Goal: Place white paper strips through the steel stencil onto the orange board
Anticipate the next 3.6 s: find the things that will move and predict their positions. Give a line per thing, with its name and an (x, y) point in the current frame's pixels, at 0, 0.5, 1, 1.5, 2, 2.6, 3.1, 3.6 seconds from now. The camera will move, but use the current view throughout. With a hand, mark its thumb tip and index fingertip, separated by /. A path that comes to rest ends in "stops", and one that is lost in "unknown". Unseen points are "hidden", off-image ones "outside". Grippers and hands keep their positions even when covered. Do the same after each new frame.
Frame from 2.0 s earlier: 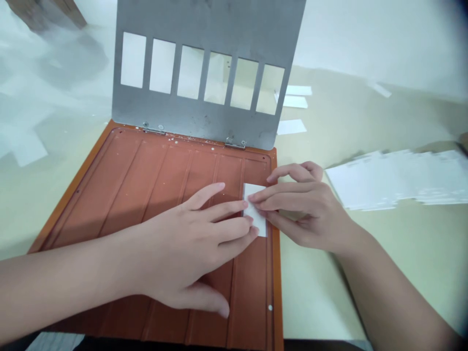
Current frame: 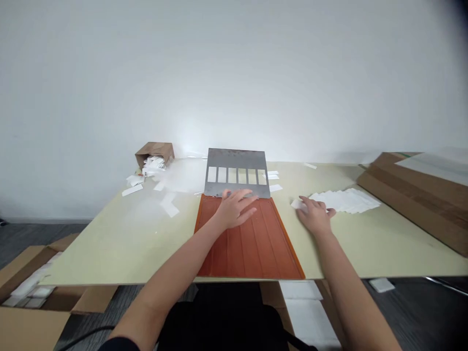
white paper strip: (297, 204) (296, 203) (301, 203) (306, 203) (315, 210) (310, 217) (255, 240) (90, 308)
clear plastic bag: (135, 222) (135, 222) (135, 222) (135, 222) (135, 222) (140, 220) (113, 244) (65, 298)
left hand: (253, 209)/(256, 200) (245, 202)/(247, 195) (245, 203)/(248, 197) (236, 196)/(237, 186) (143, 228)/(117, 227) (124, 236)/(114, 230) (104, 246)/(1, 253) (118, 310)/outside
right hand: (299, 208)/(299, 198) (302, 208)/(300, 206) (307, 207)/(304, 210) (312, 208)/(308, 208) (313, 207)/(311, 209) (305, 211)/(305, 213) (201, 263)/(196, 256) (115, 287)/(109, 266)

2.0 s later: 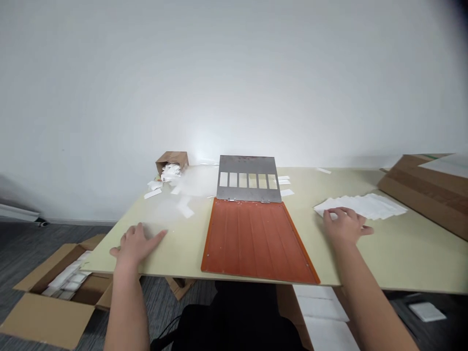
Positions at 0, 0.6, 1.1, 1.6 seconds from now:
white paper strip: (331, 214) (325, 222) (267, 239) (132, 277)
clear plastic bag: (161, 216) (162, 218) (143, 234) (119, 263)
left hand: (164, 226)/(142, 225) (149, 231)/(141, 226) (138, 235)/(70, 233) (152, 282)/(35, 293)
right hand: (329, 212)/(328, 214) (320, 215)/(320, 217) (216, 256)/(212, 249) (148, 267)/(143, 249)

